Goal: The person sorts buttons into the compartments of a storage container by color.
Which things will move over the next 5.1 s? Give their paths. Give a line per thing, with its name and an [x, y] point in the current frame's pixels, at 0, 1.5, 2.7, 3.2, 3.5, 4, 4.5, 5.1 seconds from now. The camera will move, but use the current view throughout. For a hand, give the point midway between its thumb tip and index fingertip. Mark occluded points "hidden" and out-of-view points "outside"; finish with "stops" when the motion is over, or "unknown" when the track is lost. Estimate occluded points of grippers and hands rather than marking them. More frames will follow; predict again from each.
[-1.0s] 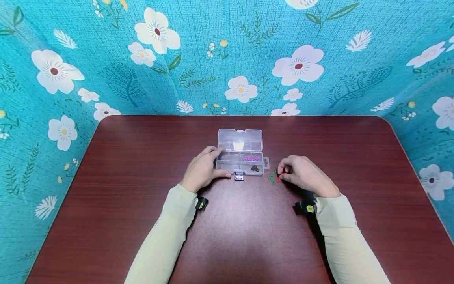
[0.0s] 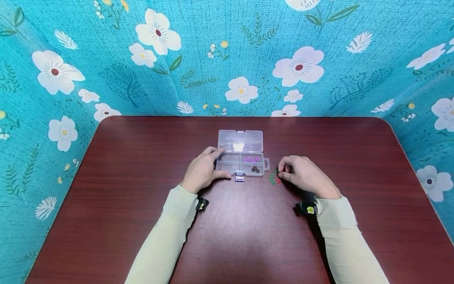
brown button: [279, 173] [270, 168] [256, 167] [252, 167] stops
right hand: [285, 174] [277, 168] [263, 167] [258, 168] stops

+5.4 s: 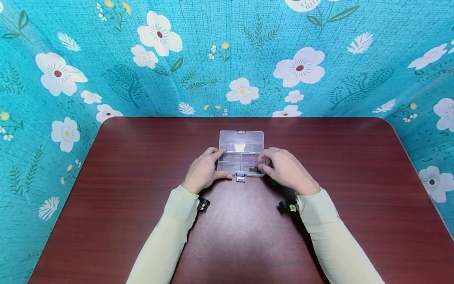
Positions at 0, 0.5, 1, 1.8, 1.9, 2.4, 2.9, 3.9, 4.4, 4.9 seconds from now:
right hand: [263, 165] [270, 164] [280, 165] [287, 169] [288, 170] [290, 172] [291, 173] [292, 174] [292, 173] [288, 169]

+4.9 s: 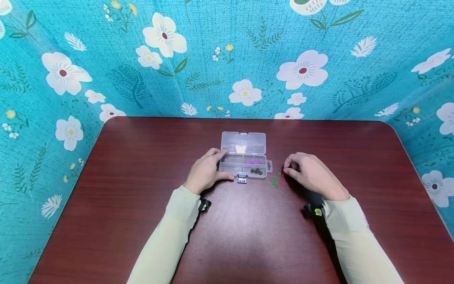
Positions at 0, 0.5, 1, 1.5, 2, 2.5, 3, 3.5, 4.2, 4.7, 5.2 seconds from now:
red button: [284, 169] [277, 165] [267, 163] [260, 161] [251, 160] [245, 159] [241, 160] stops
right hand: [290, 171] [283, 166] [273, 163] [266, 162] [258, 161] [250, 161] [248, 160] [246, 160] [255, 163] [266, 166] [274, 168]

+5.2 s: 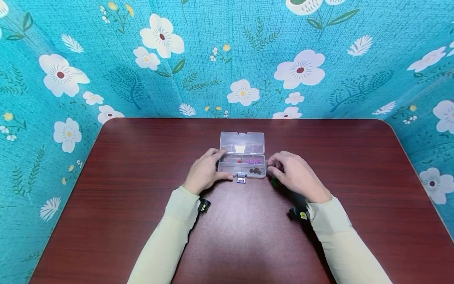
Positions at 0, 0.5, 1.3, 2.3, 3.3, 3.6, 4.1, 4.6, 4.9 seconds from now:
right hand: [273, 168] [283, 171] [289, 174] [286, 175] [286, 175] [285, 175] [286, 175] [285, 172] [282, 170]

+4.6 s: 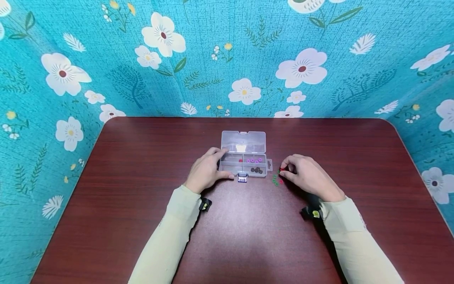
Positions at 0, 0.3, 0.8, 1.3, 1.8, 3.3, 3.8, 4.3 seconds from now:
red button: [282, 170] [278, 168] [272, 164] [263, 160] [253, 159] [238, 160] stops
right hand: [286, 172] [283, 170] [275, 167] [267, 163] [257, 162] [242, 161] [244, 161] [256, 164]

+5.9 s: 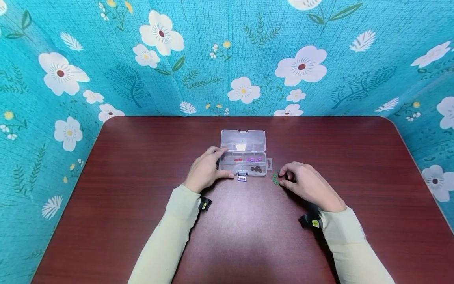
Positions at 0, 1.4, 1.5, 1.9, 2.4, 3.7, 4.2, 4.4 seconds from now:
red button: [281, 181] [281, 180] [281, 181] [281, 181] [281, 181] [270, 172] [265, 168] [264, 167]
right hand: [284, 179] [287, 182] [287, 182] [287, 183] [287, 182] [276, 174] [272, 169] [271, 168]

